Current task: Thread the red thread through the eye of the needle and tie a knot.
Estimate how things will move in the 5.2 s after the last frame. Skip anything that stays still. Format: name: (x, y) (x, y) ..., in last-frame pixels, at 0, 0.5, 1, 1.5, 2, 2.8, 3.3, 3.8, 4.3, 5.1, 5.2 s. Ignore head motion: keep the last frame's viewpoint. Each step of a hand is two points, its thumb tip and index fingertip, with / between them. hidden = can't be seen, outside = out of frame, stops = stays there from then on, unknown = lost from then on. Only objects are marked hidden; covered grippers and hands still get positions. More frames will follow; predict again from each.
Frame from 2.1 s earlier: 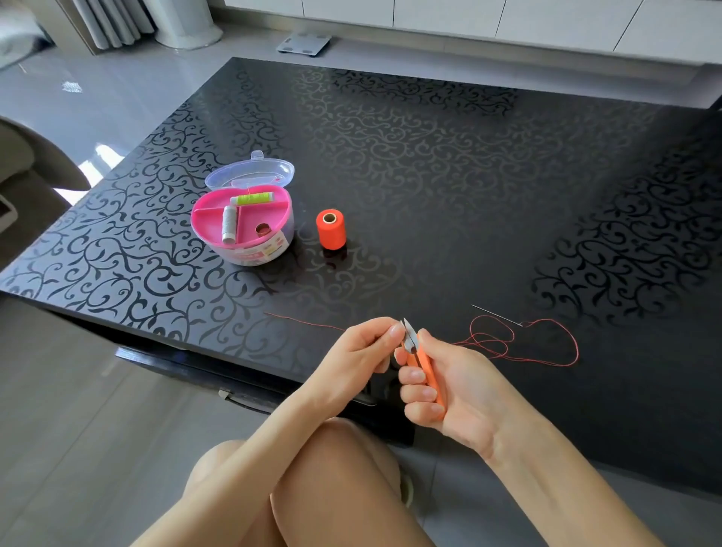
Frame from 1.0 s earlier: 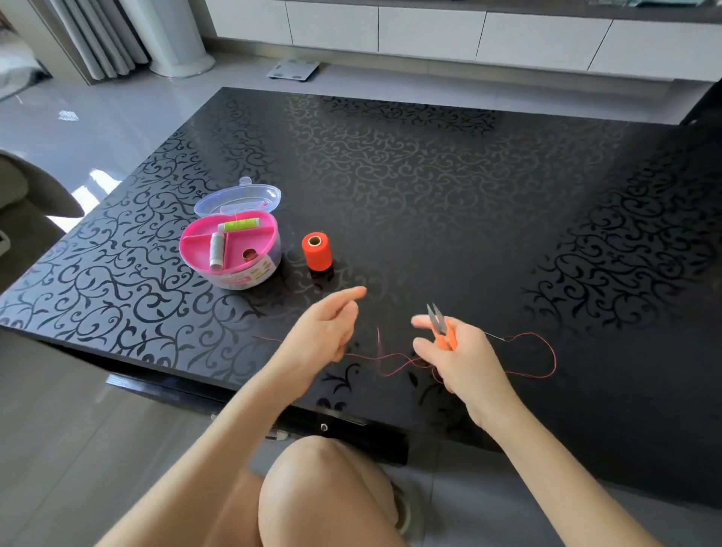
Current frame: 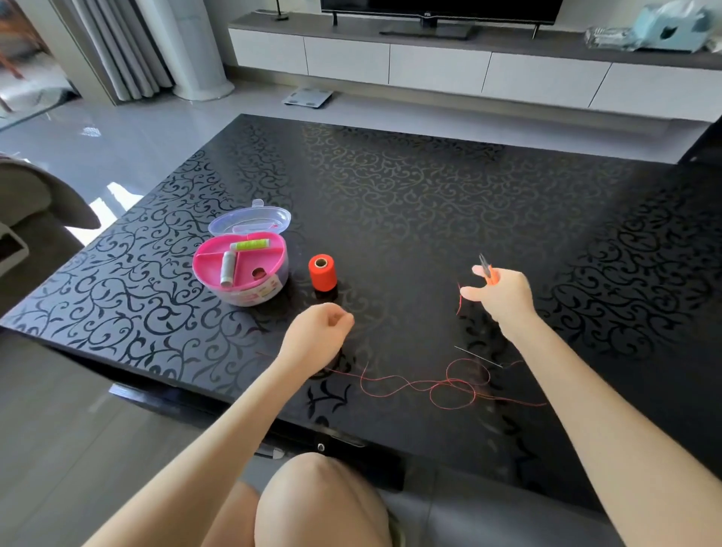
orange thread snips: (491, 275) (507, 298) (522, 314) stops
long red thread: (440, 388) (445, 388) (445, 387) (413, 345) (398, 479) (243, 272) (214, 423) outside outside outside outside
silver sewing needle: (478, 356) (478, 356) (469, 354) (495, 290) hidden hidden hidden hidden hidden hidden hidden
left hand: (349, 312)/(350, 323) (372, 348)/(356, 351) (366, 348)/(366, 358) (286, 345)/(282, 356) (445, 357)/(440, 283) (28, 393)/(38, 428) outside (77, 433)/(28, 538) (104, 482)/(119, 524) outside outside
right hand: (460, 293)/(469, 273) (508, 307)/(506, 294) (471, 342)/(475, 347) (490, 291)/(485, 303) (380, 196)/(371, 207) (562, 7)/outside (465, 108)/(465, 113) outside/(18, 514) (86, 508)/(159, 505) (194, 401)/(233, 411) (196, 402)/(235, 412)

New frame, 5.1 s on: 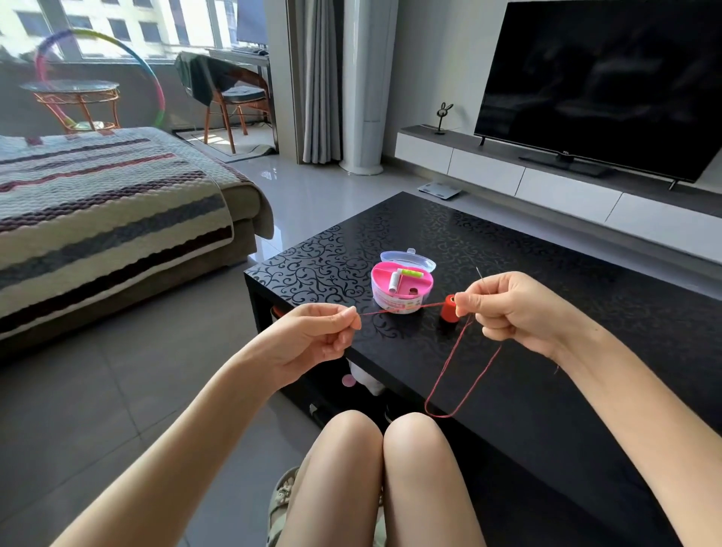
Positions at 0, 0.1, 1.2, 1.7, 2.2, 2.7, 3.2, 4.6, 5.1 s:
long red thread: (440, 383) (444, 381) (415, 373) (414, 377) (399, 364) (409, 368) (415, 368) (436, 370) (448, 381)
silver sewing needle: (479, 273) (478, 275) (469, 286) (476, 265) (466, 279) (457, 292) (466, 289) hidden (537, 236)
left hand: (358, 315)/(359, 332) (358, 308)/(359, 324) (374, 290)/(392, 319) (415, 321)/(428, 327) (406, 259)/(411, 268) (424, 288)/(407, 295) (423, 312)/(388, 300) (416, 278)/(426, 300) (379, 286)/(394, 300)
right hand: (452, 302)/(459, 318) (452, 304)/(458, 319) (412, 314)/(427, 328) (435, 304)/(431, 315) (392, 299)/(390, 312) (405, 301)/(410, 313) (413, 309)/(422, 319) (440, 288)/(457, 300) (457, 280)/(461, 285)

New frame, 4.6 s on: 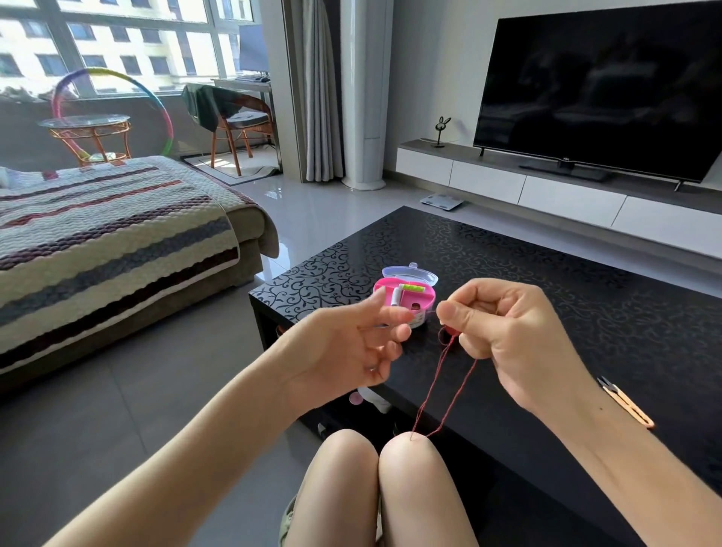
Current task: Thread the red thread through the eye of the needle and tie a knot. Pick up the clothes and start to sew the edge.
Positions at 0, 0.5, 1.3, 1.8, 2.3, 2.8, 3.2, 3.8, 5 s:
long red thread: (430, 392) (441, 404) (232, 546) (134, 420) outside outside hidden hidden hidden
silver sewing needle: hidden (520, 256) (120, 395) hidden hidden hidden hidden hidden hidden
left hand: (404, 301)/(417, 321) (374, 308)/(388, 321) (49, 494)/(99, 481) outside (14, 398)/(25, 430) unknown
right hand: (431, 309)/(448, 321) (445, 302)/(450, 306) (65, 506)/(97, 509) (33, 366)/(46, 391) outside outside outside outside outside

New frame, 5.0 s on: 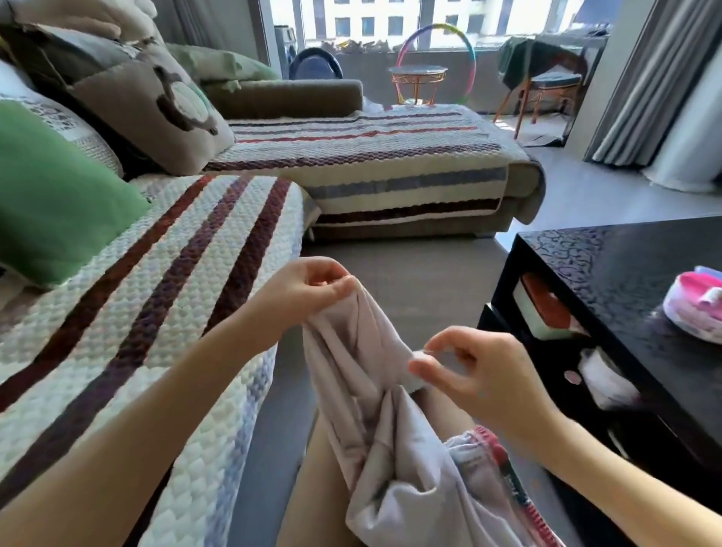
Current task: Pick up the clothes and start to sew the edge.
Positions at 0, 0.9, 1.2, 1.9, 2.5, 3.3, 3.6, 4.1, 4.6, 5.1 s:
pale lilac garment with red trim: (400, 451) (400, 377) (405, 426) (403, 414) (410, 457) (414, 469) (410, 438) (410, 349) (431, 102) (438, 262)
left hand: (360, 283)/(359, 291) (337, 307)/(325, 309) (344, 335)/(344, 335) (360, 320)/(358, 335) (351, 383)/(338, 391) (349, 393)/(346, 391) (354, 330)/(350, 334) (390, 255)/(400, 246) outside (411, 210)/(405, 201)
right hand: (405, 362)/(425, 361) (461, 267)/(476, 268) (447, 350)/(454, 353) (447, 336)/(454, 341) (457, 393)/(460, 392) (442, 393)/(447, 395) (437, 355)/(445, 365) (428, 238)/(426, 235) outside/(481, 37) (579, 83)/(590, 128)

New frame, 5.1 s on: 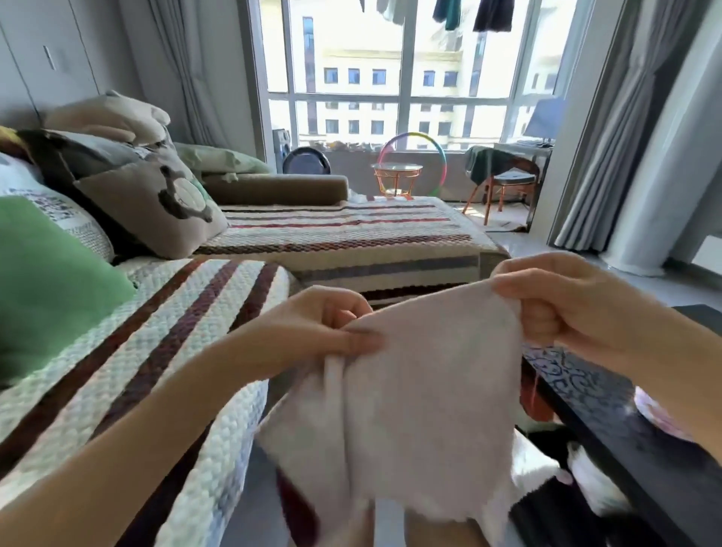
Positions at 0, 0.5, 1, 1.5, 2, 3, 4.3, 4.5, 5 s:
long red thread: hidden hidden outside hidden hidden outside (467, 535) outside (427, 539)
pale lilac garment with red trim: (412, 417) (493, 341) (359, 515) outside outside outside outside outside outside
left hand: (387, 354)/(382, 344) (359, 208)/(366, 199) (271, 381)/(290, 339) (343, 495)/(350, 491) (359, 520)/(359, 519) (380, 498)/(358, 507) (373, 456)/(371, 461) (355, 421)/(353, 429) (358, 397)/(355, 404)
right hand: (510, 295)/(528, 309) outside (448, 460)/(474, 446) (463, 527)/(489, 541) outside/(446, 545) (434, 501)/(452, 517) (471, 461)/(473, 476) (450, 479)/(457, 497) (407, 481)/(408, 468)

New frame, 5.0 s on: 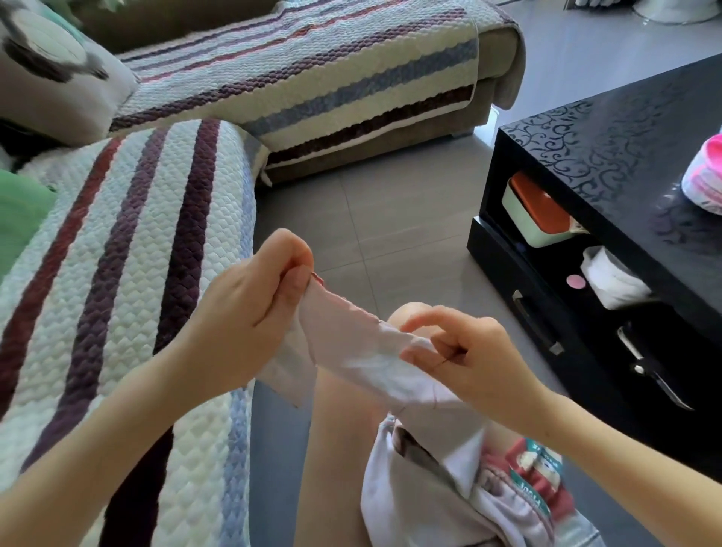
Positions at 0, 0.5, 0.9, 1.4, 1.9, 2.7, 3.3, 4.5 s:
long red thread: (433, 399) (422, 388) (433, 383) (431, 387) (421, 390) (436, 386) (445, 383) hidden
pale lilac garment with red trim: (434, 445) (421, 426) (423, 417) (410, 431) (408, 427) (391, 449) (402, 446) (408, 439)
left hand: (306, 267)/(307, 277) (289, 235)/(296, 249) (297, 292)/(274, 288) (302, 321)/(292, 316) (277, 323)/(280, 333) (361, 382)/(376, 333) (394, 344)/(399, 351) (386, 338)/(394, 342)
right hand: (402, 346)/(402, 328) (361, 312)/(367, 315) (425, 309)/(430, 317) (429, 318)/(441, 329) (421, 315)/(424, 325) (399, 359)/(411, 369) (388, 345)/(402, 351) (415, 345)/(416, 364)

